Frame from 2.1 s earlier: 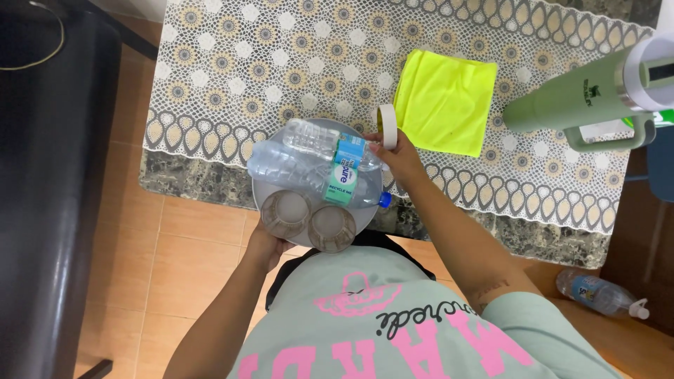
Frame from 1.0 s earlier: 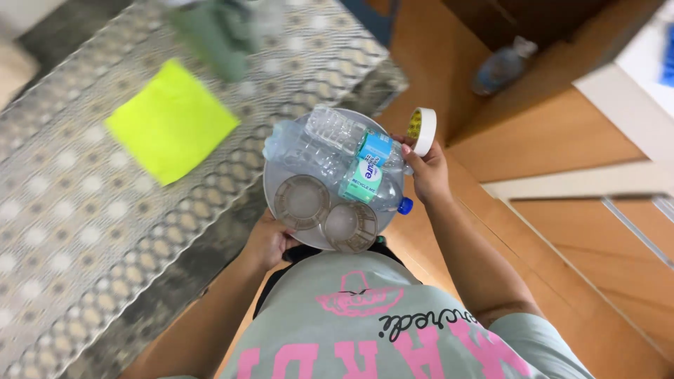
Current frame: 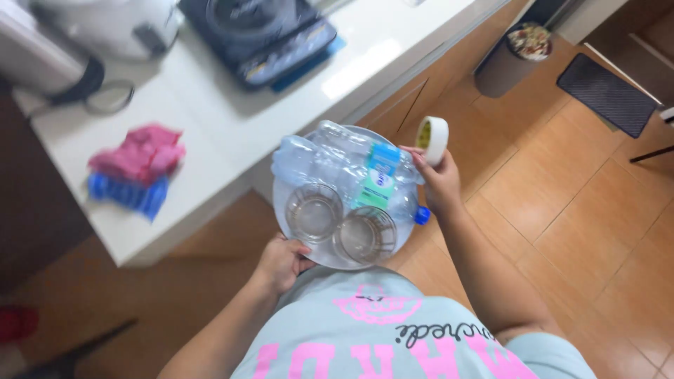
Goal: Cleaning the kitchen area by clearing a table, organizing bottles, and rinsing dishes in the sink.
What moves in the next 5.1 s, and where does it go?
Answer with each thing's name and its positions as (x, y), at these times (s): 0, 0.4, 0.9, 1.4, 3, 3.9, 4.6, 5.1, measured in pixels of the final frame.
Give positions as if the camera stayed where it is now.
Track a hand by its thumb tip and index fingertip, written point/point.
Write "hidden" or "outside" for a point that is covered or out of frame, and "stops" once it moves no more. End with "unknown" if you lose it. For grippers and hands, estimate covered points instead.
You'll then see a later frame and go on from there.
grey plate loaded with plastic bottles and glasses: (345, 197) (471, 118) (523, 27) outside outside outside stops
roll of white tape: (432, 140) (596, 83) outside outside outside hidden hidden hidden
left hand: (305, 246)/(307, 227) (417, 145)/(426, 123) (495, 42)/(496, 27) outside outside outside outside outside
right hand: (416, 154)/(418, 143) (567, 94)/(567, 90) outside outside outside outside unknown

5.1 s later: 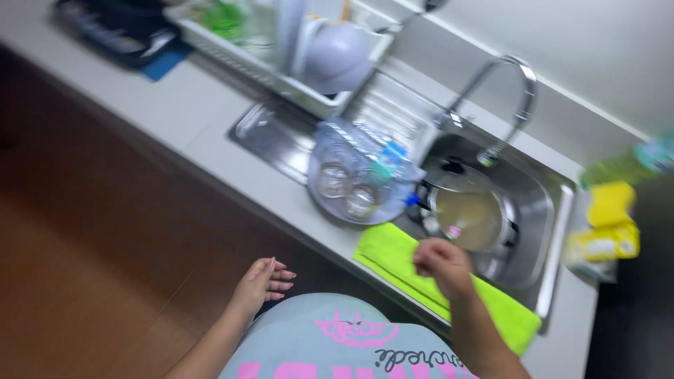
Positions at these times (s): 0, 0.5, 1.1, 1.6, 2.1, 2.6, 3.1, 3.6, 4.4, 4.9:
left hand: (271, 261)/(282, 267) (97, 311)/(99, 312) outside outside outside outside outside outside outside outside
right hand: (426, 253)/(422, 258) (190, 247)/(193, 252) (151, 222)/(157, 223) outside outside outside outside outside outside outside

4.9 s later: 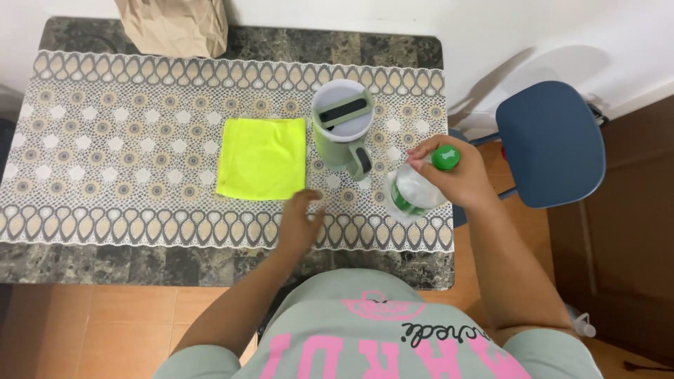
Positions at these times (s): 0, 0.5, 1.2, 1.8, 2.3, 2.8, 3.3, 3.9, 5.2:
square neon yellow cloth: (262, 158) (262, 158) (262, 158) (280, 166) (167, 176) (231, 201) (299, 209) hidden hidden
green tumbler with handle and lid: (342, 125) (354, 142) (429, 156) (504, 233) (500, 205) (542, 278) outside outside hidden
Sprite bottle with green cap: (418, 187) (387, 245) (405, 270) (449, 337) (454, 315) (475, 378) outside outside hidden
left hand: (324, 210)/(319, 197) (248, 211)/(229, 199) (255, 190)/(238, 171) (302, 196)/(303, 171) (189, 204)/(185, 181) (271, 223)/(264, 207) (330, 245)/(323, 215) outside unknown
right hand: (417, 162)/(421, 155) (372, 201)/(360, 186) (419, 243)/(411, 217) (486, 328)/(480, 293) (496, 301)/(484, 265) outside/(529, 359) outside outside unknown

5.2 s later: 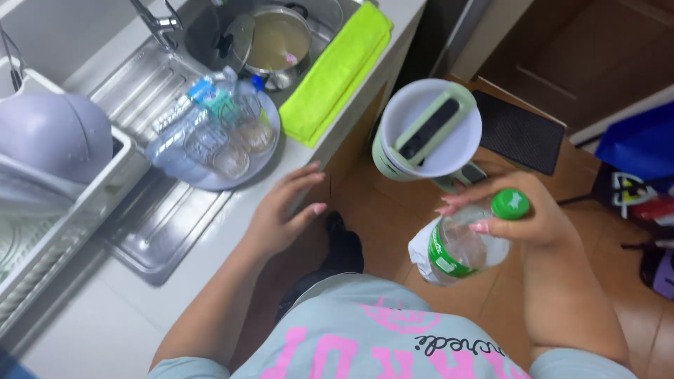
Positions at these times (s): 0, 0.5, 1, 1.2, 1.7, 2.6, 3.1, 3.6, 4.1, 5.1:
green tumbler with handle and lid: (425, 132) outside outside outside outside outside outside outside stops
Sprite bottle with green cap: (461, 242) outside outside outside outside outside outside outside outside outside
left hand: (322, 211)/(321, 178) outside outside outside outside outside outside outside outside outside
right hand: (481, 231)/(455, 201) outside outside outside outside outside outside outside outside outside

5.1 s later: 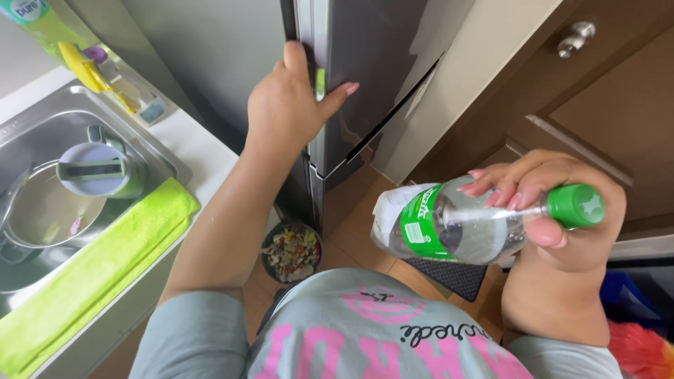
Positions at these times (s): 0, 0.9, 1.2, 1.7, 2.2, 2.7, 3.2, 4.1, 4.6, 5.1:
Sprite bottle with green cap: (458, 221) (429, 268) (443, 261) (426, 169) (370, 36) (353, 13) outside (278, 15) outside outside
grey refrigerator door: (358, 74) (539, 75) (577, 84) (531, 105) (531, 105) (531, 105) (531, 105) (531, 105) (531, 105) (527, 95)
left hand: (351, 91)/(298, 68) (489, 172)/(444, 142) (531, 180)/(491, 160) (330, 150)/(320, 157) (243, 246)/(245, 253) (228, 263)/(234, 269) (242, 265)/(243, 272) (242, 268)/(243, 266) (252, 266)/(249, 266) (245, 277)/(242, 275)
right hand: (547, 233)/(521, 200) (456, 272)/(451, 242) (472, 266)/(468, 238) (441, 185)/(460, 171) outside/(428, 6) outside outside (311, 42)/(325, 38) (338, 57)/(359, 31) (636, 171)/(626, 152)

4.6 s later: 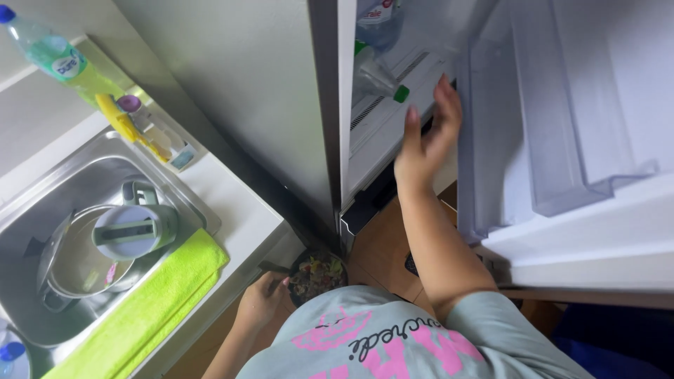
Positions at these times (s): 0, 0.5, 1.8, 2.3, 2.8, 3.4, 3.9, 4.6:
Sprite bottle with green cap: (372, 74) (372, 74) (372, 74) (411, 66) (376, 78) hidden hidden hidden
grey refrigerator door: (574, 168) (602, 168) hidden outside (635, 211) (665, 229) (469, 105) (285, 293)
left hand: (287, 282)/(284, 281) (278, 289)/(275, 285) (320, 274)/(317, 269) (438, 100)/(409, 102) (369, 117)/(365, 115) (402, 223)/(404, 198) (277, 278)/(281, 265) (238, 363)/(239, 355)
right hand: (411, 111)/(438, 91) outside unknown

